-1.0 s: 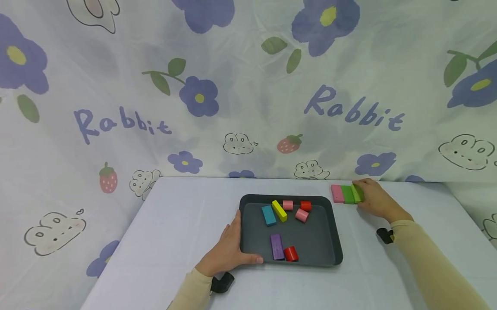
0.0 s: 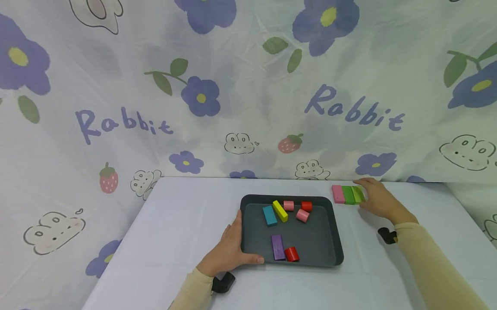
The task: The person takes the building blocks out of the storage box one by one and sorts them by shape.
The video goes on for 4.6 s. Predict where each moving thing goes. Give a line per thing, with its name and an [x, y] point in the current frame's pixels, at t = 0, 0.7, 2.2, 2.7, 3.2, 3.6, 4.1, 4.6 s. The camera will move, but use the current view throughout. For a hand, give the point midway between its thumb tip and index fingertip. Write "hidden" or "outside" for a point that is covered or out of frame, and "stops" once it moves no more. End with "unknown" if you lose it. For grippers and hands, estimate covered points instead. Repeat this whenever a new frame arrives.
right hand: [351, 194] [338, 189] [289, 192] [278, 199] [274, 205] [271, 210] stops

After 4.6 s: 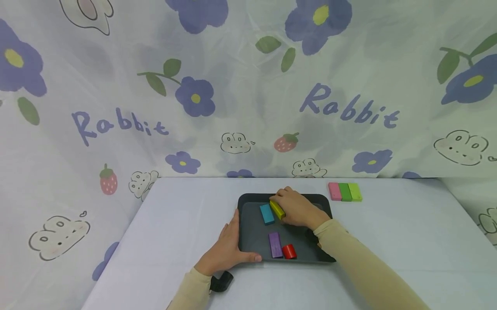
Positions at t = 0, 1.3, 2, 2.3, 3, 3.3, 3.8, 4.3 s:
yellow rectangular block: [277, 210] [284, 205] [295, 201] [301, 199] [315, 195] [322, 193] [335, 192] [342, 192]
right hand: [267, 211] [274, 208] [285, 202] [292, 200] [309, 196] [316, 194] [329, 194] [337, 193]

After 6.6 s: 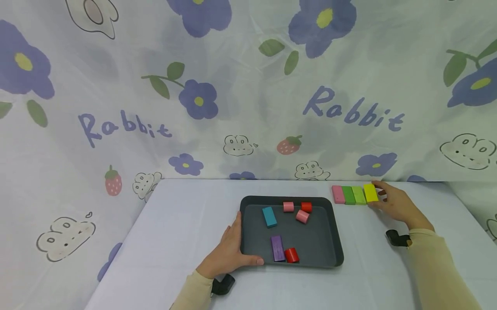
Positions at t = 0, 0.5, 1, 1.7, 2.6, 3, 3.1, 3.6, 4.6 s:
right hand: [365, 195] [365, 197] [365, 198] [366, 197] [345, 188] [332, 189] [327, 189] [303, 193] [269, 202]

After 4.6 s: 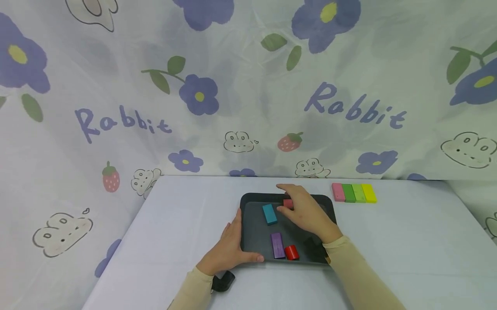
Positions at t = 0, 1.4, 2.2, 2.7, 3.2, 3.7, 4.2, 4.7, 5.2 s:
teal rectangular block: [269, 214] [269, 214] [269, 214] [269, 212] [273, 207] [279, 204] [287, 203] [299, 200] [311, 198]
right hand: [269, 199] [259, 214] [260, 215] [260, 214] [264, 208] [271, 206] [279, 206] [291, 202] [304, 199]

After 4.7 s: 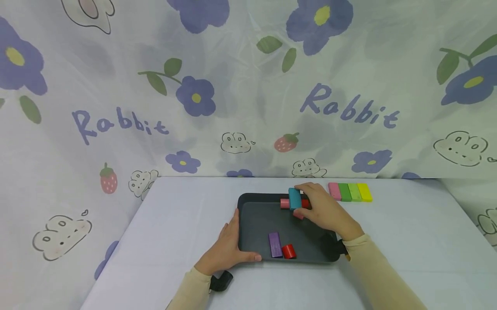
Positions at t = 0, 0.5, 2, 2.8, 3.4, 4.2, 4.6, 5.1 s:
teal rectangular block: [295, 199] [308, 197] [342, 192] [358, 190] [369, 189] [376, 189] stops
right hand: [287, 201] [300, 198] [336, 195] [352, 193] [362, 190] [370, 191] stops

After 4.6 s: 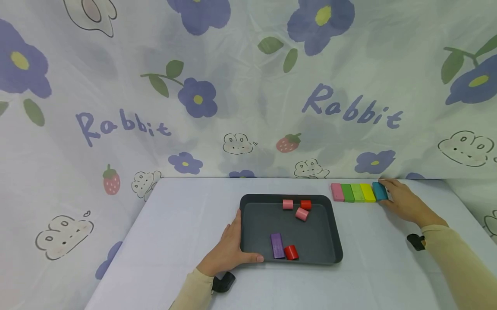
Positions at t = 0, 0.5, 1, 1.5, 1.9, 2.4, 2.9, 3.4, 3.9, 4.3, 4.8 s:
right hand: [374, 193] [373, 195] [371, 195] [370, 194] [362, 191] [343, 190] [323, 200] [296, 216] [277, 229] [269, 236] [266, 242]

